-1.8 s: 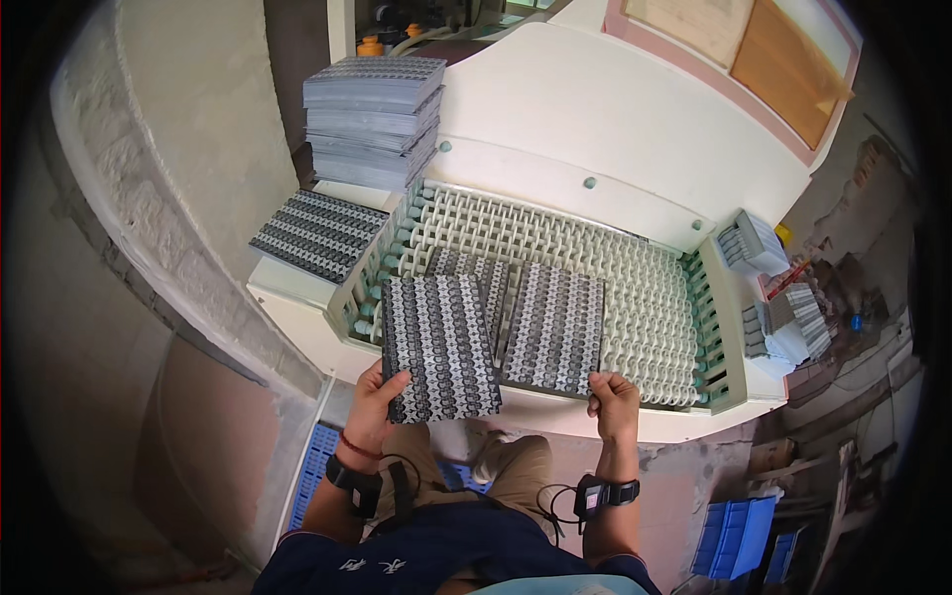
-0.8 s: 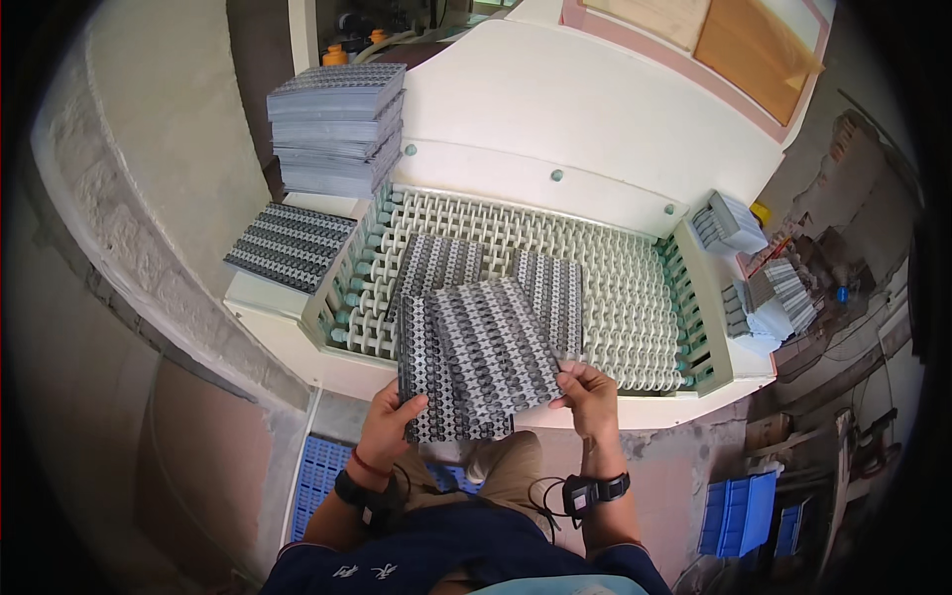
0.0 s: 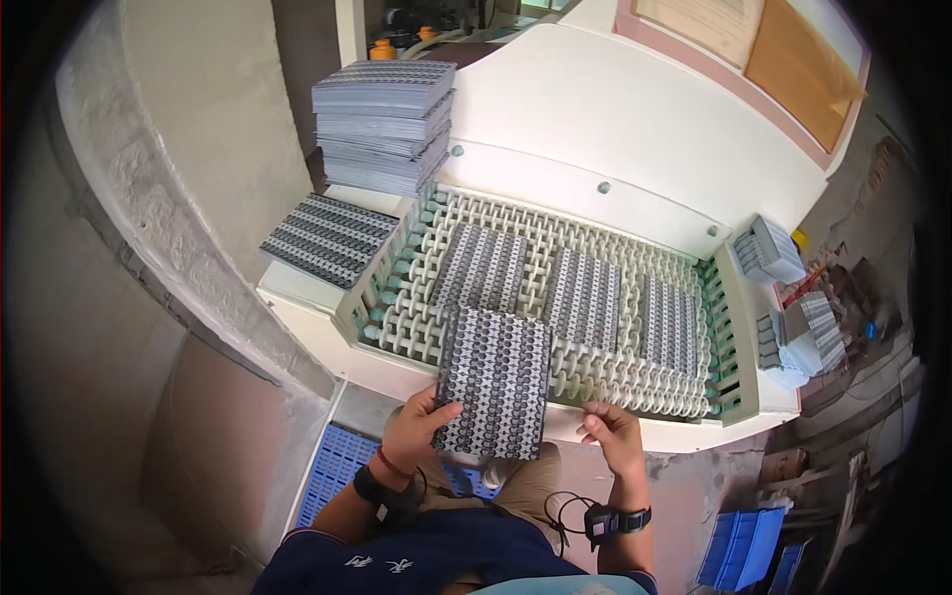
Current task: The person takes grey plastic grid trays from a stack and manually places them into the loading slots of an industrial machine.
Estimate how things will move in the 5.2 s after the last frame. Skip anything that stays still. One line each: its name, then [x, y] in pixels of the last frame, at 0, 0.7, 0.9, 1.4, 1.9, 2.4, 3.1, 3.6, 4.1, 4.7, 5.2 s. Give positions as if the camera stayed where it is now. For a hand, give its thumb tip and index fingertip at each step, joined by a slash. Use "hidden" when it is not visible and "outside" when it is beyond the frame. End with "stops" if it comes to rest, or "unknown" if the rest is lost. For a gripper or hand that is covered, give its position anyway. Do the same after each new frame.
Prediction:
grey grid tray: [495, 382] [506, 389] [513, 385] [505, 379] [574, 382] [571, 361] [575, 337] stops
grey grid tray: hidden hidden hidden hidden [478, 362] [473, 341] [479, 318] stops
grey grid tray: [329, 239] [329, 239] [329, 239] [329, 239] [329, 239] [329, 239] [329, 239] [327, 247] [421, 351] [630, 325] [663, 316]
left hand: [459, 408]/[470, 389] [467, 409]/[481, 398] [453, 408]/[473, 402] [438, 416]/[458, 410] [410, 391]/[426, 392] [400, 378]/[413, 383] [354, 291]/[341, 270] [346, 308]/[347, 303] [360, 429]/[370, 416] [411, 408]/[419, 392] [490, 342]/[495, 307]
right hand: [587, 416]/[586, 408] [537, 443]/[536, 445] [543, 437]/[542, 438] [537, 439]/[533, 438] [610, 437]/[606, 431] [628, 418]/[617, 423] [627, 424]/[621, 429] [603, 422]/[594, 427] [540, 403]/[505, 415] [666, 362]/[656, 364] [669, 347]/[677, 339]

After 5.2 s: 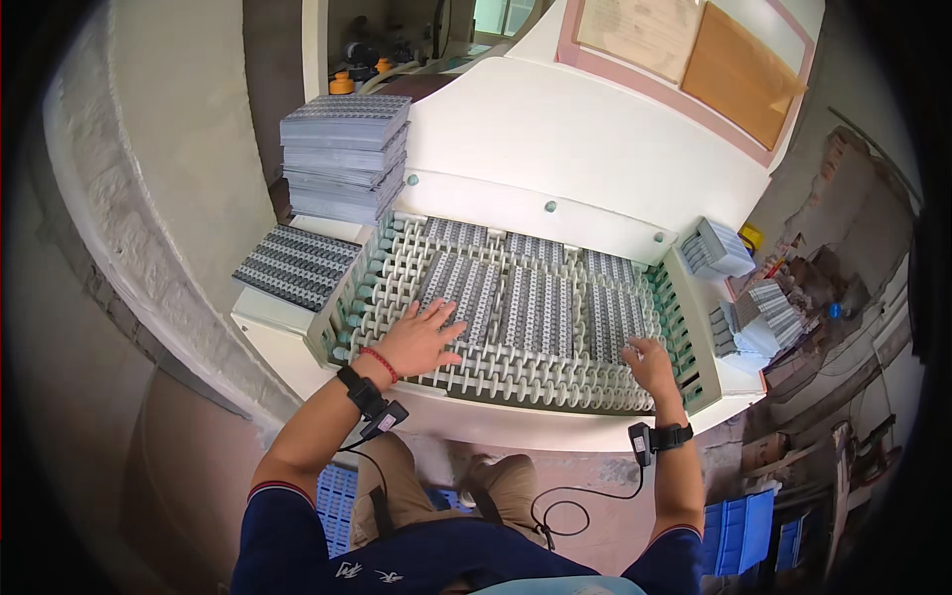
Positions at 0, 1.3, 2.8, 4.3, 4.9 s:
grey grid tray: [619, 321] [599, 263] stops
grey grid tray: [297, 266] [292, 263] [361, 288] [477, 364] [534, 360]
left hand: [455, 358]/[458, 325] [324, 308]/[307, 292] [308, 335]/[304, 338] [432, 409]/[433, 408] [427, 397]/[412, 365]
right hand: [628, 351]/[636, 343] [545, 434]/[551, 417] [541, 438]/[540, 428] [527, 426]/[526, 430] [571, 421]/[590, 411]

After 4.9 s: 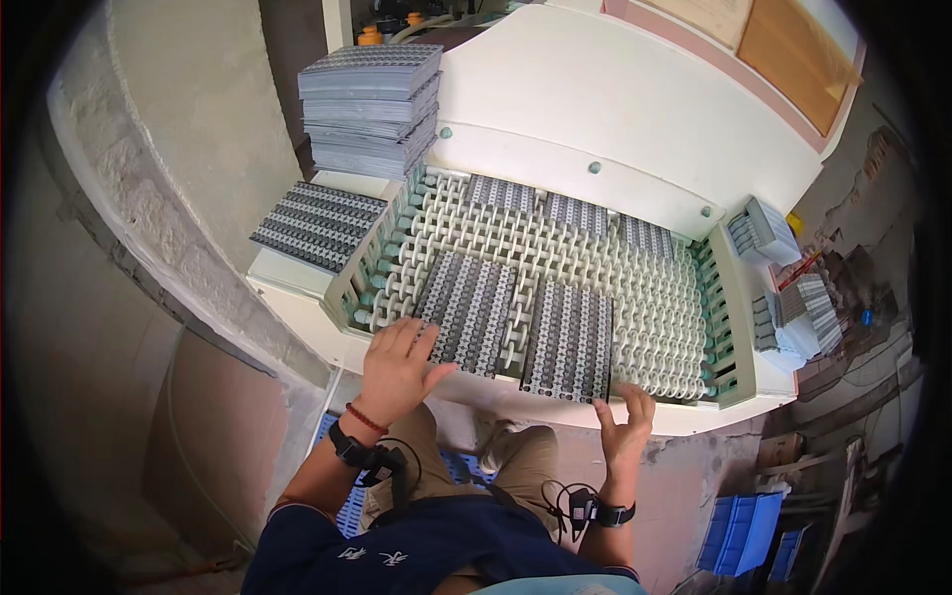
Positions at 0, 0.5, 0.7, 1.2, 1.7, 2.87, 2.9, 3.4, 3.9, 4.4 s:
grey grid tray: [570, 341] [575, 264] stops
grey grid tray: [464, 311] [482, 236] stops
grey grid tray: [318, 225] [318, 225] [318, 225] [318, 225] [316, 236] [678, 304] [681, 301] [661, 277] stops
left hand: [450, 366]/[435, 332] [463, 351]/[456, 313] [400, 292]/[379, 258] [347, 271]/[336, 260] [345, 298]/[338, 290] [480, 408]/[489, 396] [475, 406]/[484, 394] [350, 283]/[333, 261] [343, 269]/[326, 257] [335, 270]/[317, 256]
right hand: [600, 401]/[620, 392] [575, 382]/[598, 362] [600, 392]/[612, 382] [589, 396]/[595, 392] [579, 398]/[584, 397] [685, 335]/[681, 339] [691, 328]/[687, 331] [685, 334]/[696, 328] [611, 411]/[616, 401] [588, 424]/[592, 411]

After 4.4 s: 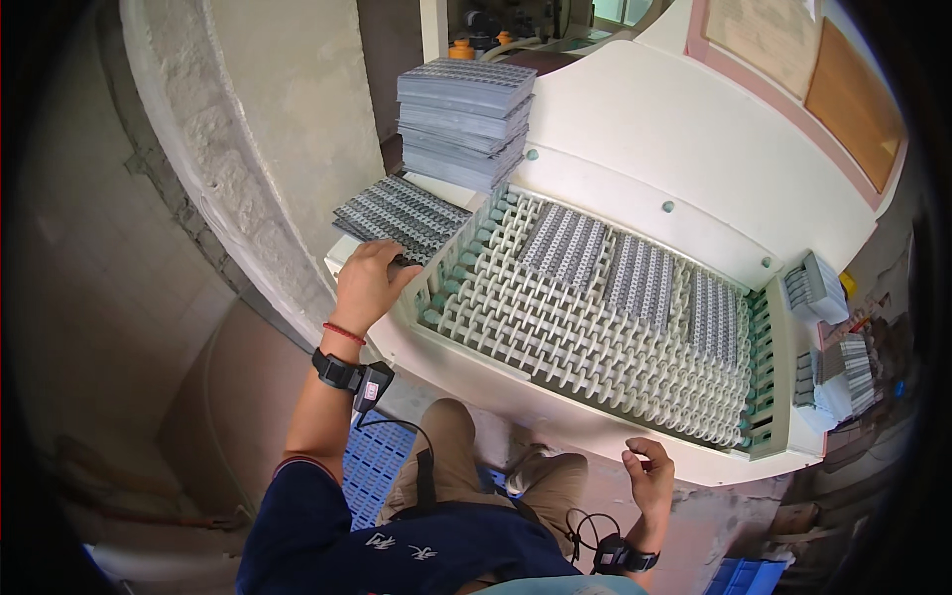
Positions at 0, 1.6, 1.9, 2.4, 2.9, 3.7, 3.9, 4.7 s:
grey grid tray: [402, 217] [403, 216] [402, 217] [406, 215] [420, 225] [433, 269] [430, 268] [585, 374]
left hand: [414, 268]/[398, 251] [390, 261]/[363, 251] [386, 261]/[361, 252] [381, 262]/[382, 239] [359, 282]/[373, 250] [357, 310]/[386, 319] [353, 311]/[371, 313] [501, 411]/[515, 401]
right hand: [625, 455]/[631, 443] [605, 458]/[610, 447] [603, 458]/[608, 448] [600, 459]/[605, 450] [594, 460]/[600, 449] [588, 464]/[592, 452] [588, 464]/[592, 453] [585, 444]/[584, 443]

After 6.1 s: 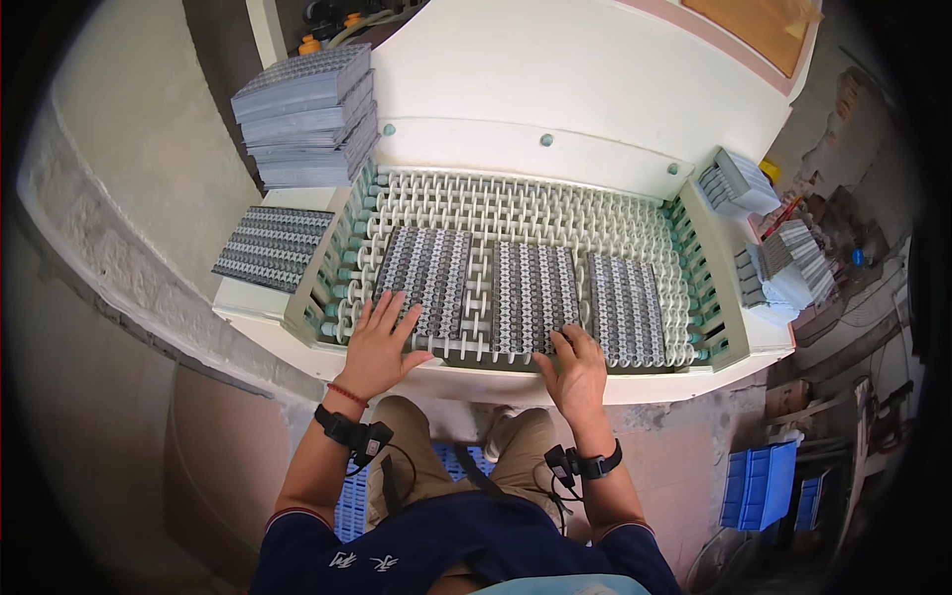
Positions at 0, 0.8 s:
grey grid tray: [534, 297] [526, 278]
right hand: [542, 358]/[558, 334] [588, 346]/[609, 325]

